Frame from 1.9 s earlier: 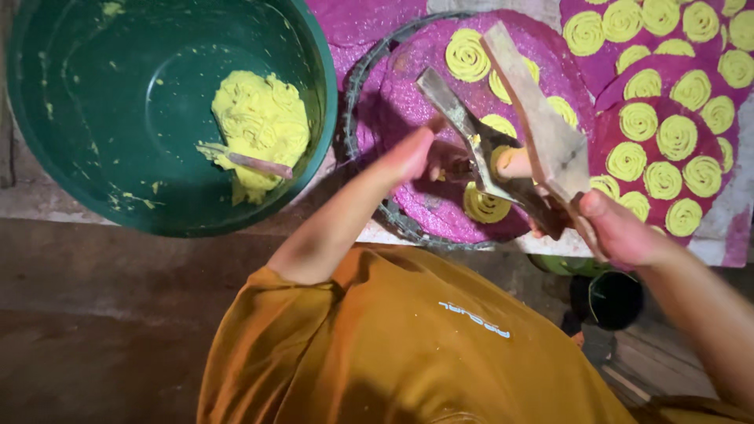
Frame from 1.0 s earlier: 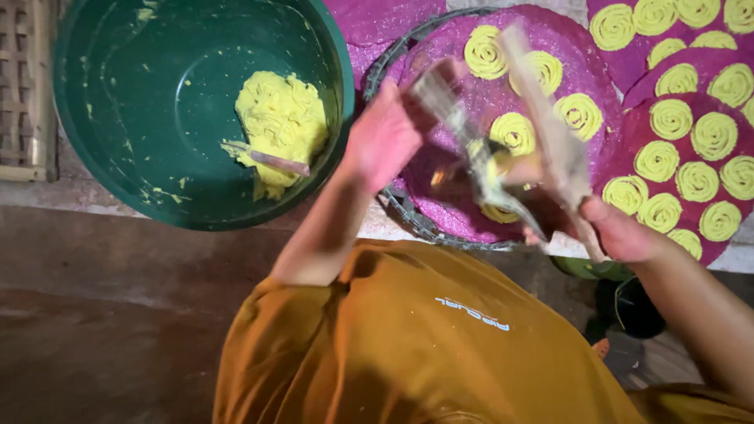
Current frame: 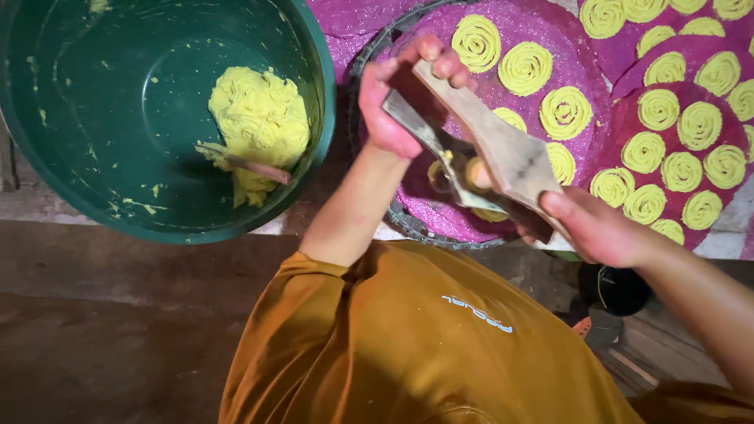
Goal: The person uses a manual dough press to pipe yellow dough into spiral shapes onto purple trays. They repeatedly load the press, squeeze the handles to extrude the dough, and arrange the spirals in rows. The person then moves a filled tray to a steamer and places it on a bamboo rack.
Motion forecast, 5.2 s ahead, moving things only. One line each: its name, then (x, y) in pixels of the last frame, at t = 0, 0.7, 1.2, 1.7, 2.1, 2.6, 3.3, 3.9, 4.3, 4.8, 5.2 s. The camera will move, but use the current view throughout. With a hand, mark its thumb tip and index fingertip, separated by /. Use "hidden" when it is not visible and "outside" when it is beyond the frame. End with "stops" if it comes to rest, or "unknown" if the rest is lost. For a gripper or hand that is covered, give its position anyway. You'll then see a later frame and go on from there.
wooden dough press: (492, 159) (512, 162) (476, 146) (532, 109) (512, 100) (509, 109) (586, 147) (623, 163) (633, 168) (585, 141) (496, 139)
yellow dough spiral: (437, 175) (437, 175) (437, 175) (437, 175) (437, 175) (437, 175) (437, 175) (437, 175) (492, 168) (527, 203) (485, 201)
left hand: (388, 62)/(424, 60) (407, 56)/(449, 60) (365, 31)/(404, 32) outside outside (429, 116)/(435, 95) (451, 188)/(455, 172) (447, 194)/(442, 184) (398, 117)/(351, 81) (397, 204)/(368, 172) (390, 28)/(447, 30)
right hand: (553, 197)/(528, 226) (580, 199)/(549, 233) (533, 184)/(510, 216) (576, 152)/(564, 189) (556, 139)/(535, 164) (565, 154)/(527, 162) (619, 203)/(561, 179) (650, 224)/(584, 188) (658, 226)/(586, 192) (620, 196)/(557, 182) (542, 153)/(512, 187)

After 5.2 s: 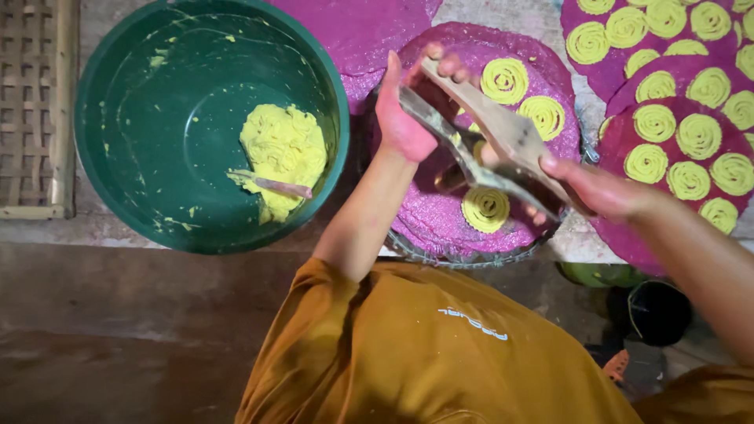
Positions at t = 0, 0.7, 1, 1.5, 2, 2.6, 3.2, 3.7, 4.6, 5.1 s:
wooden dough press: (495, 147) (471, 123) (493, 120) (488, 124) (466, 118) (456, 90) (499, 126) (516, 154) (598, 168) (606, 171)
left hand: (387, 55)/(437, 53) (368, 46)/(395, 52) (385, 49)/(413, 55) (384, 42)/(414, 49) (362, 29)/(392, 38) outside/(381, 10) (395, 35)/(433, 36) (440, 167)/(437, 167) (445, 158)/(466, 126) (438, 150)/(456, 137)
right hand: (544, 159)/(520, 194) (511, 142)/(513, 171) (542, 139)/(547, 177) (547, 140)/(542, 177) (516, 141)/(516, 171) (498, 111)/(505, 143) (550, 150)/(550, 189) (570, 184)/(555, 213) (633, 220)/(572, 208) (641, 217)/(574, 211)

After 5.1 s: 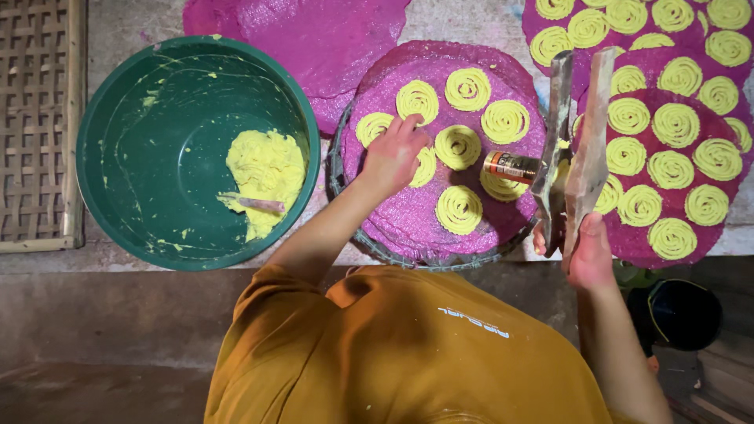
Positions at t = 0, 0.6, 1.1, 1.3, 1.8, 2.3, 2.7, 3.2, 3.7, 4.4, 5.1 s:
wooden dough press: (568, 171) (557, 177) (451, 164) (439, 166) (449, 168) (428, 173) (433, 142) (463, 148) (420, 164) (500, 205) (496, 125)
left hand: (411, 158)/(427, 145) (411, 143)/(433, 114) (350, 94)/(377, 114) (343, 100)/(369, 119) (342, 104)/(370, 123) (313, 106)/(345, 126) (319, 69)/(350, 91) (352, 80)/(377, 99) (307, 99)/(334, 120) (362, 107)/(388, 143) (386, 24)/(412, 57)
right hand: (601, 213)/(543, 212) (589, 215)/(536, 221) (496, 179)/(503, 207) (476, 178)/(484, 198) (496, 181)/(507, 204) (475, 186)/(483, 208) (479, 155)/(489, 170) (512, 160)/(520, 171) (469, 181)/(481, 200) (576, 232)/(567, 246) (552, 150)/(559, 179)

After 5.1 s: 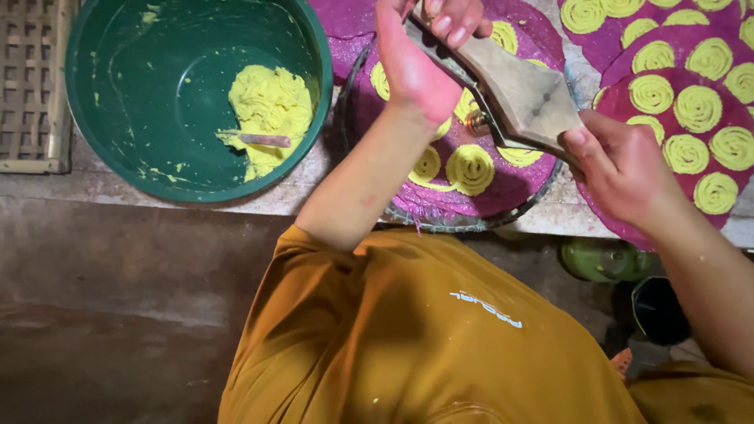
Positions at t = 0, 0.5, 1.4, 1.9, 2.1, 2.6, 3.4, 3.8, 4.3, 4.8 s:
wooden dough press: (516, 100) (630, 114) (650, 161) (642, 160) (624, 159) (568, 137) (536, 114) (303, 157) (248, 277) (207, 217)
yellow dough spiral: (470, 170) (470, 170) (485, 171) (459, 166) (431, 173) hidden hidden hidden hidden hidden
small yellow dough spiral: (424, 165) (424, 165) (424, 165) (423, 176) (423, 182) hidden hidden hidden hidden hidden
left hand: outside/(431, 22) (472, 174)/(480, 165) (460, 174)/(465, 149) (438, 180)/(450, 162) (416, 186)/(425, 163) (248, 114)/(242, 84) (302, 92)/(298, 54) (258, 198)/(294, 107) (232, 316)/(239, 244) (165, 268)/(212, 225)
right hand: (572, 129)/(576, 160) (665, 169)/(602, 174) (670, 207)/(613, 204) (659, 210)/(602, 208) (639, 206)/(592, 208) (590, 177)/(545, 178) (541, 162)/(499, 170) (373, 178)/(373, 140) (299, 250)/(304, 247) (329, 93)/(256, 89)

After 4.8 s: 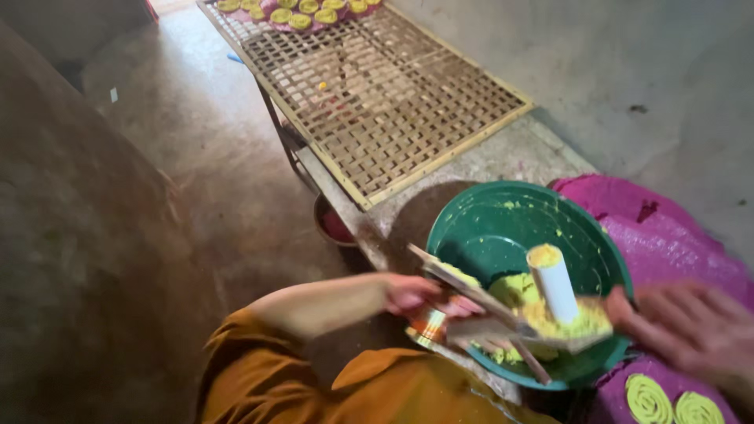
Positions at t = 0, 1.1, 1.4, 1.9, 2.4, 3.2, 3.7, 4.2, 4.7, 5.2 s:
wooden dough press: (501, 309) (439, 241) (447, 238) (450, 219) (480, 252) (460, 239) (462, 222) (477, 226) (480, 221) (471, 181)
wooden spatula: (524, 353) (490, 316) (524, 341) (491, 294) (528, 233) (527, 274) (519, 264) (504, 251) (503, 243) (476, 252)
left hand: (447, 304)/(485, 312) (417, 224)/(439, 214) (427, 217)/(449, 210) (429, 198)/(455, 188) (471, 252)/(488, 255) (460, 256)/(478, 227) (461, 244)/(477, 200) (474, 244)/(496, 198) (476, 235)/(497, 187) (468, 194)/(465, 148)
right hand: (642, 334)/(608, 290) (507, 314)/(505, 311) (555, 367)/(535, 362) (514, 317)/(505, 312) (537, 254)/(540, 247) (561, 325)/(553, 305) (564, 312)/(560, 300) (526, 284)/(522, 273) (518, 272)/(516, 257) (475, 279)/(482, 262)

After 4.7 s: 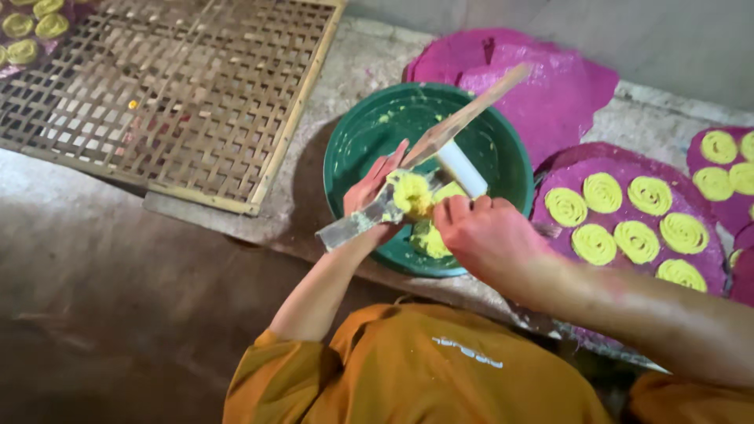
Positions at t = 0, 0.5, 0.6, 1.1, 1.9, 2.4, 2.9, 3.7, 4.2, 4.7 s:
wooden dough press: (406, 183) (373, 146) (368, 139) (388, 158) (547, 258) (570, 282) (595, 268) (596, 244) (618, 244) (626, 283)
wooden spatula: (438, 206) (422, 211) (420, 219) (439, 208) (396, 198) stops
left hand: (411, 198)/(400, 140) (379, 161)/(345, 118) (378, 155)/(365, 129) (372, 157)/(356, 112) (493, 297)/(513, 288) (548, 281)/(579, 249) (481, 190)/(543, 145) (504, 170)/(523, 178) (513, 156)/(537, 170) (527, 202)/(552, 214)
right hand: (469, 221)/(459, 208) (437, 235)/(433, 215) (446, 237)/(443, 217) (460, 227)/(453, 210) (657, 234)/(632, 161) (591, 310)/(605, 259) (679, 300)/(609, 312) (651, 283)/(656, 321) (689, 284)/(688, 315) (716, 313)/(685, 348)

